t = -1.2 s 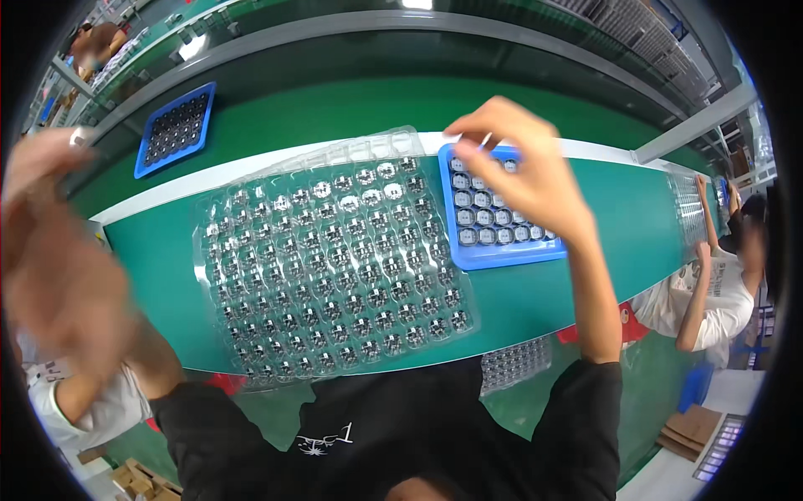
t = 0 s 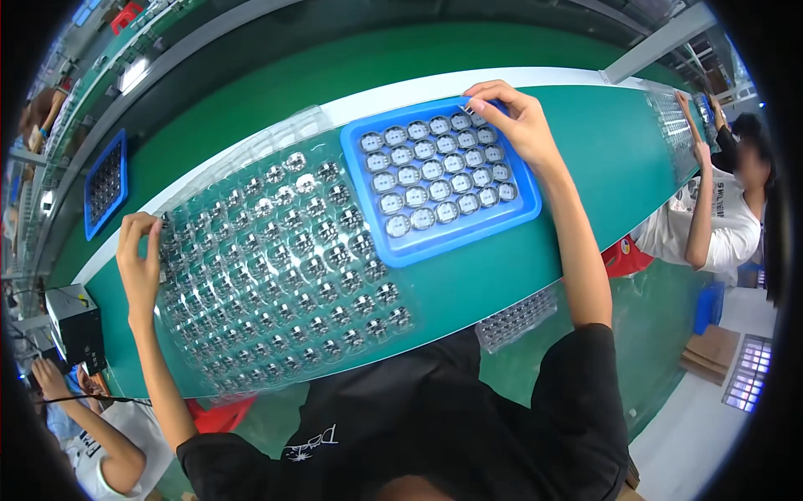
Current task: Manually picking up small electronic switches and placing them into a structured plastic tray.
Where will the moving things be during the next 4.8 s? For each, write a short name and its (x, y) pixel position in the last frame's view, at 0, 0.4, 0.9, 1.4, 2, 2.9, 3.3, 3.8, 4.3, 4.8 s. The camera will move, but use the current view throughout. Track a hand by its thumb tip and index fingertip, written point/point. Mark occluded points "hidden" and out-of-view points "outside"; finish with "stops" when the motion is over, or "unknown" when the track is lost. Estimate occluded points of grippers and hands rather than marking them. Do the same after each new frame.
small round switch board: (164, 224) (323, 152) (380, 136) (384, 134) (386, 135) hidden hidden (377, 135) stops
small round switch board: (467, 109) (406, 121) (392, 129) (395, 131) (396, 133) hidden hidden (398, 130) stops
small round switch board: hidden hidden hidden hidden hidden (277, 168) (280, 162) (388, 154) stops
small round switch board: hidden hidden hidden hidden hidden (298, 157) (299, 146) (406, 142) (403, 151) (401, 151)
left hand: (157, 224)/(155, 225) (305, 158)/(302, 148) (376, 143)/(372, 134) (373, 141)/(370, 132) (374, 146)/(373, 136) (268, 178)/(263, 164) (271, 166)/(264, 159) (375, 167)/(371, 158) (379, 165)/(376, 156) (381, 165)/(377, 154)
right hand: (474, 106)/(469, 105) (422, 123)/(420, 117) (403, 132)/(403, 125) (405, 134)/(405, 127) (406, 136)/(403, 128) (331, 152)/(326, 138) (309, 142)/(314, 134) (423, 144)/(422, 137) (421, 151)/(418, 143) (417, 153)/(414, 143)

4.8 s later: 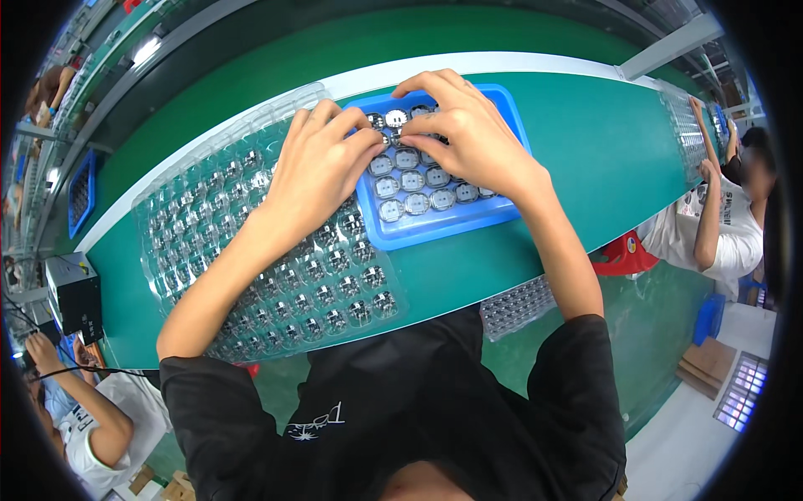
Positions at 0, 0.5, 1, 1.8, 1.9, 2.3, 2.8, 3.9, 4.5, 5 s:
small round switch board: hidden hidden hidden (230, 170) (230, 170) (234, 165) (275, 159) (386, 160) stops
small round switch board: hidden hidden hidden (252, 161) (252, 161) (248, 159) (330, 96) (424, 132) (406, 155) (402, 159)
left hand: (375, 152)/(373, 140) (378, 150)/(374, 141) (329, 140)/(326, 128) (231, 181)/(229, 166) (230, 183)/(228, 166) (229, 170)/(225, 166) (266, 167)/(260, 159) (379, 174)/(375, 164) stops
right hand: (413, 141)/(410, 132) (413, 144)/(409, 134) (407, 126)/(409, 113) (311, 147)/(310, 132) (279, 158)/(276, 143) (256, 159)/(258, 148) (336, 101)/(343, 90) (437, 135)/(439, 125) (425, 160)/(426, 152) (417, 167)/(418, 156)

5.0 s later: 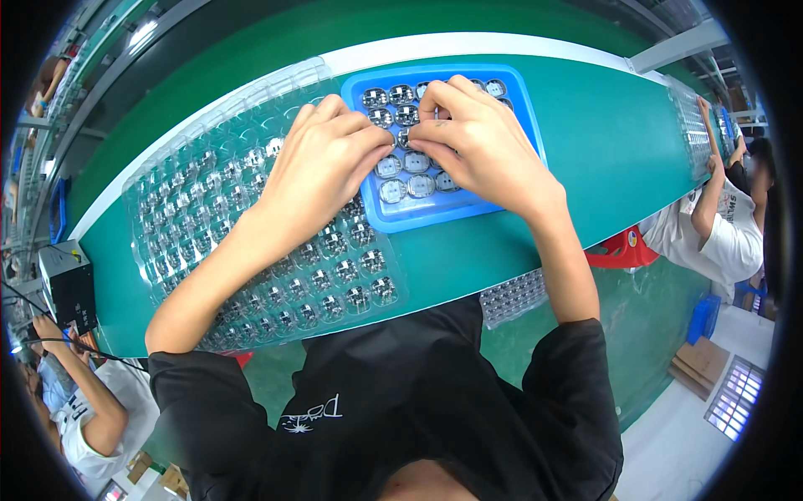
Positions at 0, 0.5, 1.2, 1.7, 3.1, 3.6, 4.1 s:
small round switch board: hidden hidden hidden (184, 171) (390, 164) stops
small round switch board: hidden hidden hidden (312, 130) (446, 95) (435, 102) (428, 150)
left hand: (382, 153)/(382, 141) (380, 151)/(379, 135) (314, 145)/(316, 133) (177, 168)/(178, 159) (376, 178)/(377, 166) (379, 180)/(379, 168) (383, 180)/(383, 167)
right hand: (421, 147)/(422, 135) (418, 147)/(417, 137) (415, 145)/(421, 138) (343, 131)/(341, 114) (456, 101)/(457, 92) (449, 108)/(449, 99) (446, 152)/(444, 140)

